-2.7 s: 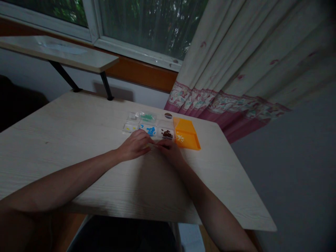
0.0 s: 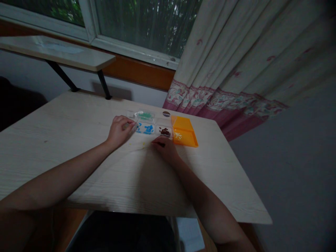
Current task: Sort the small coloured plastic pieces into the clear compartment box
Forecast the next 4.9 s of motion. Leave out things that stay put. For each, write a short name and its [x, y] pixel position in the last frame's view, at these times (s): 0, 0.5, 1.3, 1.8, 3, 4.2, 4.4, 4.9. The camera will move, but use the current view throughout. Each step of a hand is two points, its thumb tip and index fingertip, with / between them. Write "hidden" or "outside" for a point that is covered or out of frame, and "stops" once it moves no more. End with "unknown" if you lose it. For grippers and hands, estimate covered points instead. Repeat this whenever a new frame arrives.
left hand: [135, 124]/[135, 124] [132, 123]/[135, 120] [149, 145]/[150, 142] [142, 132]/[142, 131] [128, 119]/[130, 118] [147, 143]/[151, 140] [146, 139]/[149, 137] [141, 129]/[142, 129]
right hand: [153, 143]/[151, 144] [156, 141]/[154, 142] [152, 144]/[151, 144] [150, 148]/[147, 141] [153, 145]/[151, 144] [153, 142]/[150, 143] [152, 145]/[148, 140] [148, 150]/[145, 148]

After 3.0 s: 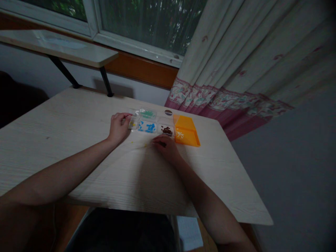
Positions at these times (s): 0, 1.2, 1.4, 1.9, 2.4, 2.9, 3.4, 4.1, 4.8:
left hand: [130, 117]/[132, 116] [149, 141]/[153, 139] [148, 138]/[151, 136] [144, 127]/[145, 127] [131, 118]/[133, 119] [138, 126]/[141, 123] [149, 142]/[154, 139] [140, 123]/[140, 124] [130, 118]/[132, 116]
right hand: [155, 143]/[153, 142] [155, 141]/[152, 141] [154, 144]/[150, 139] [150, 148]/[147, 146] [150, 148]/[147, 147] [155, 141]/[153, 141] [154, 141]/[152, 141] [147, 150]/[144, 145] [152, 144]/[152, 144]

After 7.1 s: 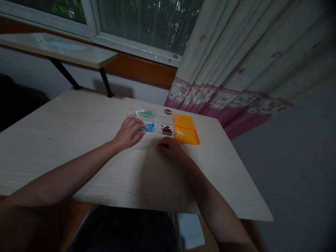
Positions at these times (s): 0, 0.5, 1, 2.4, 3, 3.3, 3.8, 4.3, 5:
left hand: [143, 132]/[146, 128] [151, 143]/[150, 140] [142, 131]/[142, 130] [151, 142]/[151, 136] [148, 138]/[149, 136] [147, 136]/[148, 135] [134, 119]/[133, 121] [124, 112]/[125, 114] [123, 112]/[128, 115]
right hand: [158, 147]/[158, 147] [153, 140]/[152, 144] [161, 136]/[157, 138] [155, 138]/[153, 140] [152, 140]/[149, 143] [151, 143]/[146, 137] [143, 151]/[138, 144] [134, 142]/[133, 140] [143, 132]/[144, 134]

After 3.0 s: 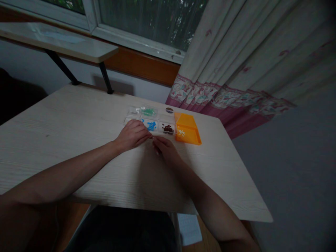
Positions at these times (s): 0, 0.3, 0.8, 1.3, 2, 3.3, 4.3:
left hand: [149, 137]/[150, 135] [148, 135]/[149, 133] [135, 118]/[134, 119] [124, 110]/[125, 112] [123, 110]/[128, 112] [130, 113]/[132, 113] [125, 118]/[129, 109]
right hand: [153, 139]/[150, 143] [152, 142]/[147, 136] [143, 150]/[139, 143] [134, 141]/[133, 138] [144, 130]/[144, 133] [149, 128]/[145, 130] [147, 128]/[145, 128]

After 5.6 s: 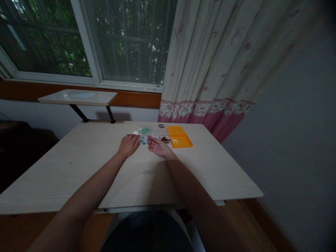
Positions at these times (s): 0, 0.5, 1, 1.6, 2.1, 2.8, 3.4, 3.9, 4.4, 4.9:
left hand: [140, 141]/[140, 137] [136, 139]/[139, 137] [136, 139]/[138, 137] [145, 138]/[147, 129] [146, 131]/[149, 125] [149, 142]/[150, 137] stops
right hand: [152, 139]/[149, 137] [151, 139]/[149, 139] [152, 136]/[153, 142] [153, 136]/[155, 142] [154, 136]/[155, 142] [167, 126]/[164, 126] [184, 109]/[179, 109] [165, 121]/[165, 119] [165, 131]/[163, 127] [166, 139]/[164, 138]

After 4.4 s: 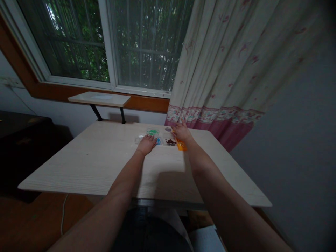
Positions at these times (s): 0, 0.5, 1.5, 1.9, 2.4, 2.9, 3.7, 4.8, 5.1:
orange plastic case: [182, 143] [182, 143] [182, 143] [182, 143] [183, 137] [185, 141] [184, 142] [189, 132] [189, 132]
clear box of brown pieces: [170, 141] [171, 142] [171, 142] [170, 142] [170, 141] [170, 141] [170, 141] [172, 138] [187, 140]
right hand: [172, 133]/[170, 129] [173, 140]/[171, 139] [171, 147]/[170, 145] [193, 135]/[193, 135] [187, 137]/[188, 138] [194, 139]/[194, 138] [187, 141]/[187, 137] [170, 143]/[174, 136] [186, 143]/[187, 135]

